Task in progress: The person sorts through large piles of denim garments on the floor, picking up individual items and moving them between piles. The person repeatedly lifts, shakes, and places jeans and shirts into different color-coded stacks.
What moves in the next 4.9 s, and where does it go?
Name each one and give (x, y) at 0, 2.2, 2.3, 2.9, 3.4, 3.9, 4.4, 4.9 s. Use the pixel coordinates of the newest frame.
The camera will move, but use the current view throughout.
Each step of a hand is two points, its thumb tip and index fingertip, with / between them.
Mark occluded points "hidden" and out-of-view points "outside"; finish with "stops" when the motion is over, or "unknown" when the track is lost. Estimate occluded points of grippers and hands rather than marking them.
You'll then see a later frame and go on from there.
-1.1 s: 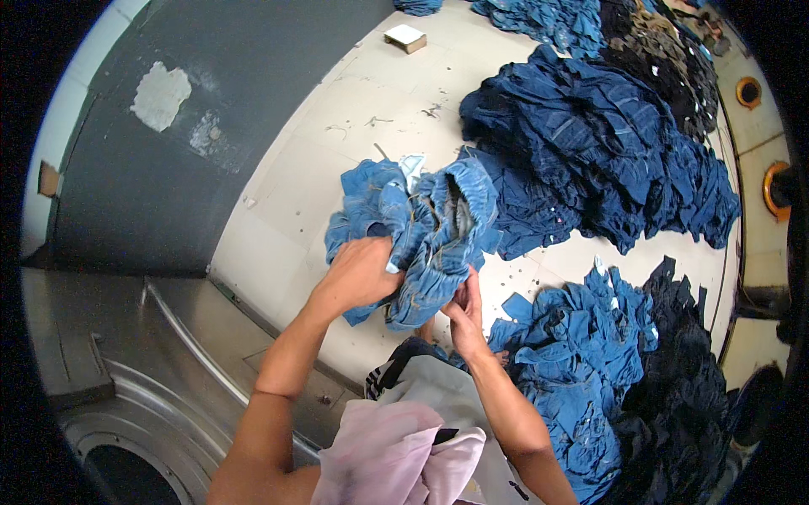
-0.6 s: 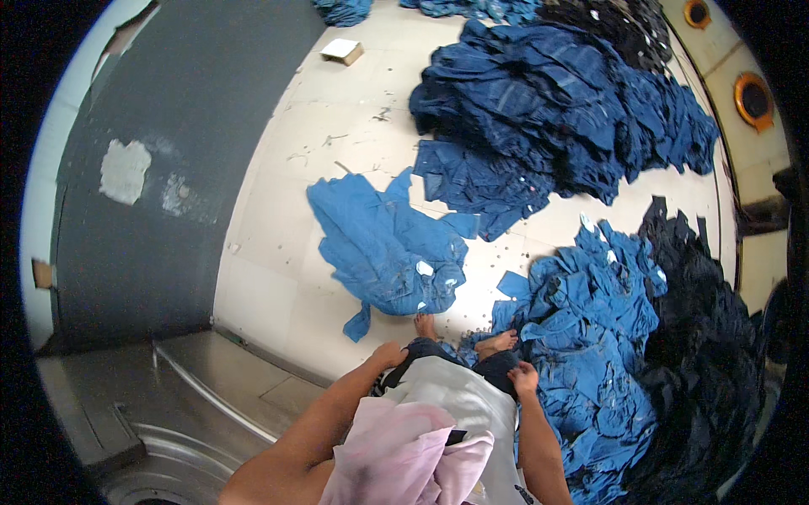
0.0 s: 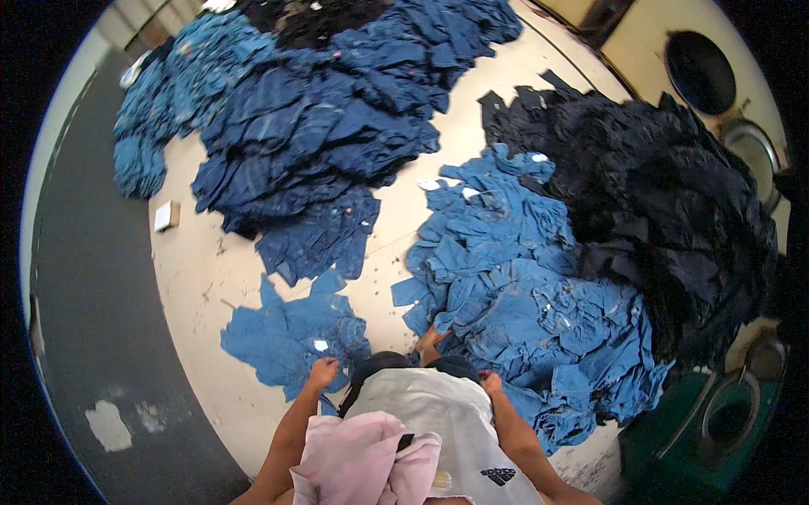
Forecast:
light blue elastic-waist jeans: (487, 240) (487, 240) (487, 240) (487, 240) (464, 254) (439, 281) (416, 286) (422, 302)
left hand: (337, 362)/(337, 364) (385, 263)/(376, 268) (386, 260)/(377, 265) (416, 228)/(407, 233) (440, 230)/(432, 251) (459, 256)/(454, 251) (448, 255)/(436, 249) (414, 247)/(400, 236)
right hand: (476, 376)/(478, 372) (601, 132)/(594, 161) (596, 125)/(588, 151) (509, 188)/(522, 192) (474, 256)/(482, 247) (507, 249)/(518, 251) (456, 283)/(464, 282) (479, 282)/(486, 284)

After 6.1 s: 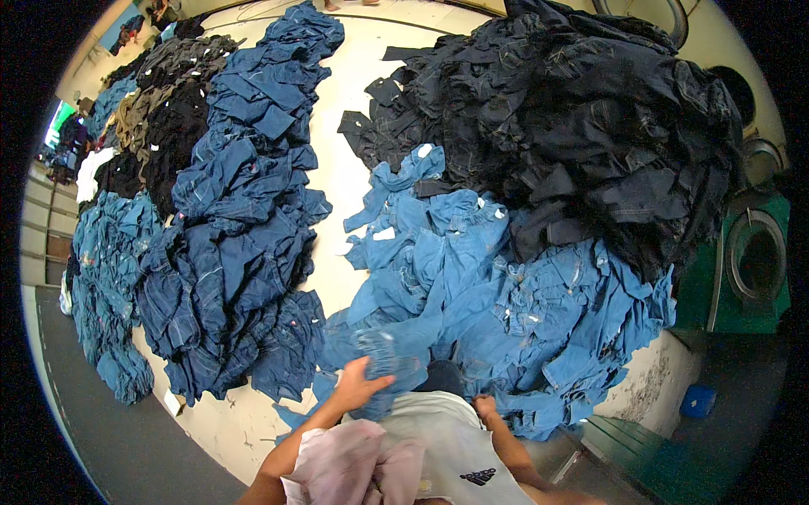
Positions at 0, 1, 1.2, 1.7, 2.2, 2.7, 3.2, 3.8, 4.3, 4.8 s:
light blue elastic-waist jeans: (386, 347) (344, 377) (341, 359) (330, 358) (337, 365) (338, 364) (348, 370) (357, 384) (350, 405) (295, 470)
light blue jeans with white tag: (455, 259) (448, 245) (403, 284) (251, 460) (302, 443) (373, 375) (304, 389) (281, 467) outside outside
left hand: (390, 378)/(381, 368) (337, 400)/(329, 394) (339, 376)/(338, 375) (311, 370)/(342, 363) (344, 400)/(361, 392) (297, 379)/(306, 371) (303, 374)/(330, 371) (350, 443)/(334, 432) (355, 489)/(336, 482) outside
right hand: (474, 398)/(471, 399) (491, 285)/(489, 288) (450, 319)/(455, 326) (420, 435)/(410, 396) (350, 436)/(354, 394) (444, 323)/(452, 291) (359, 409)/(339, 383) (343, 405)/(350, 407) (338, 456)/(340, 440) outside

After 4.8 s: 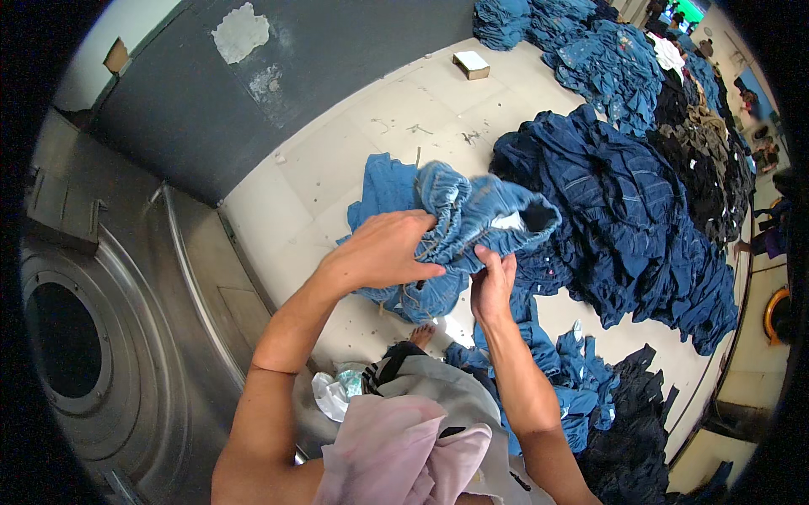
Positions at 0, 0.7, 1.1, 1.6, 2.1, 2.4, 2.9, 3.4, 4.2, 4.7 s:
light blue elastic-waist jeans: (440, 221) (420, 234) stops
light blue jeans with white pocket lining: hidden (548, 399) (548, 399) (548, 399) (547, 408) (551, 404) (577, 417) (571, 413) (601, 421) (604, 390)
left hand: (438, 272)/(422, 236) (387, 352)/(380, 346) (432, 330)/(427, 323) (490, 357)/(486, 351) (503, 339)/(493, 333) (559, 381)/(547, 383) (596, 419)/(592, 408) (590, 393)/(580, 381) (619, 394)/(610, 398) (574, 419)/(590, 409)
right hand: (481, 245)/(487, 240) (509, 408)/(513, 403) (478, 430)/(478, 427) (552, 395)/(547, 414) (533, 425)/(527, 427) (543, 404)/(535, 415) (563, 447)/(564, 433) (579, 456)/(581, 445) (590, 439)/(599, 425) (599, 430)/(608, 440)

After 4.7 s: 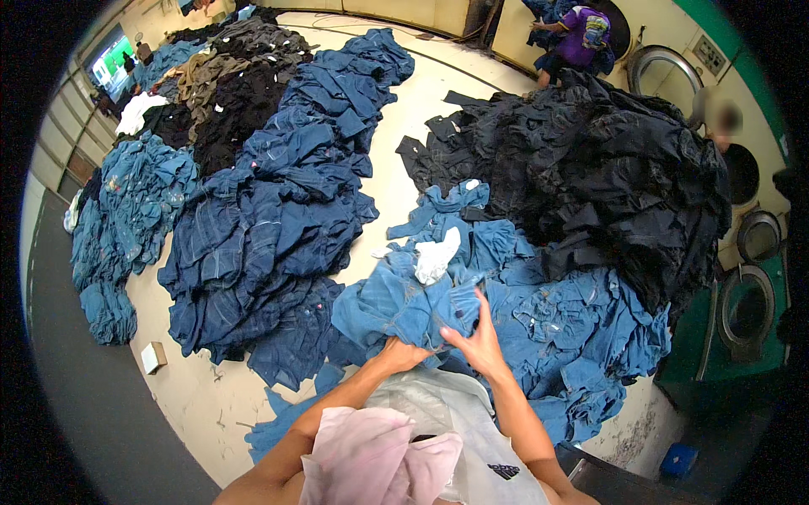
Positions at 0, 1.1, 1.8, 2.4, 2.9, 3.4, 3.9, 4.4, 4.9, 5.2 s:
light blue jeans with white pocket lining: (411, 303) (423, 305) (412, 316) (397, 335) (394, 381) (404, 379) (389, 373) (317, 446) (316, 420) (316, 420)
left hand: (441, 354)/(434, 321) (367, 329)/(362, 303) (382, 341)/(378, 319) (398, 380)/(380, 373) (385, 429)/(386, 424) (395, 449)/(381, 441) (379, 477)/(371, 473) outside (406, 468)/(405, 467) (365, 441)/(366, 441)
right hand: (452, 330)/(471, 300) (407, 320)/(419, 301) (438, 321)/(442, 312) (418, 336)/(413, 322) (407, 453)/(392, 448) (408, 418)/(406, 395) (389, 428)/(384, 421) (300, 481)/(295, 474) (525, 362)/(527, 366) (497, 383)/(497, 381)

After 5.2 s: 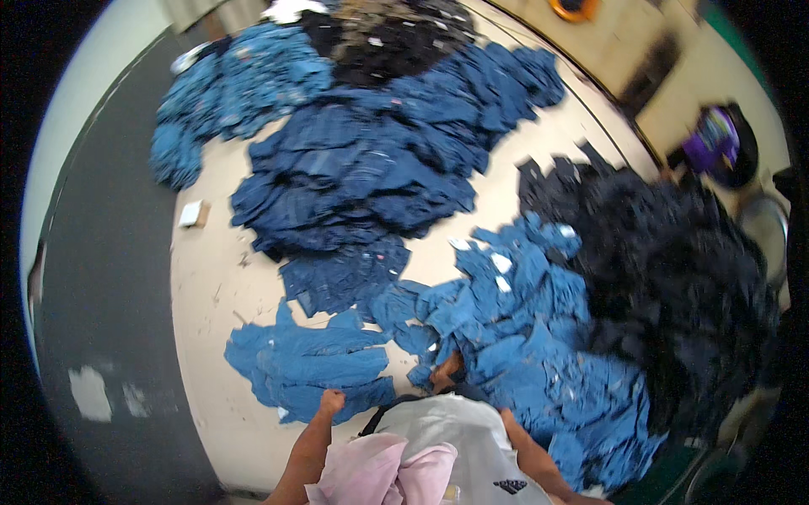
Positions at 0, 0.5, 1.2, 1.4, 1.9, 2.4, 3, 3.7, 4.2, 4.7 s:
light blue denim jeans: (436, 309) (436, 309) (436, 309) (436, 309) (438, 345) (453, 370) (476, 352) (583, 402) stops
light blue elastic-waist jeans: (398, 309) (398, 309) (398, 309) (398, 309) (398, 309) (403, 307) (425, 318) (455, 292) (508, 305) (516, 320)
left hand: (345, 395)/(345, 395) (377, 337)/(376, 335) (370, 342)/(367, 341) (365, 361)/(361, 360) (377, 360)/(370, 358) (416, 299)/(418, 280) (414, 305)/(407, 304) (495, 266)/(480, 274) (544, 263)/(558, 276) (479, 291)/(477, 287)
right hand: (492, 414)/(492, 413) (507, 401)/(508, 398) (462, 339)/(469, 336) (457, 316)/(481, 308) (406, 381)/(414, 380) (446, 421)/(448, 428) (463, 383)/(465, 386) (590, 480)/(589, 482) (530, 359)/(507, 343) (551, 335)/(556, 335)

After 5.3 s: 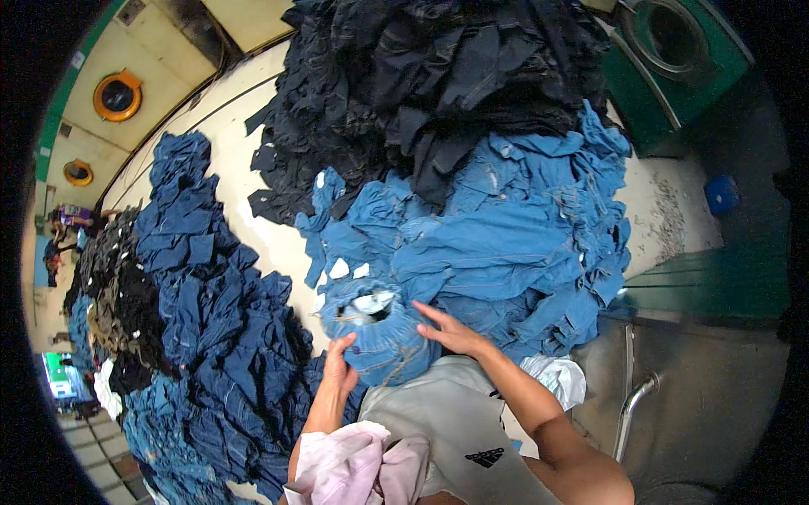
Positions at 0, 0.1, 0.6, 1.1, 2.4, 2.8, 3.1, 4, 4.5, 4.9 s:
light blue denim jeans: (487, 256) (487, 256) (487, 256) (503, 250) (476, 237) (466, 243) (491, 251) (350, 356) (387, 468) outside
light blue elastic-waist jeans: (382, 335) (384, 334) (388, 314) (413, 345) (371, 376) (366, 382) (365, 375) (362, 424) (411, 492) outside
left hand: (350, 336)/(357, 327) (363, 337)/(371, 330) (363, 319)/(375, 327) (401, 368)/(392, 371) (342, 421)/(337, 415) (344, 420)/(344, 415) (344, 407)/(341, 402) (398, 411)/(389, 407) (435, 475)/(435, 475) outside
right hand: (417, 325)/(419, 300) (410, 340)/(409, 315) (389, 369)/(375, 355) (580, 254)/(599, 264) (470, 235)/(476, 212) (520, 237)/(520, 235) (556, 262)/(571, 250) (395, 400)/(378, 388) (398, 483)/(392, 473) outside

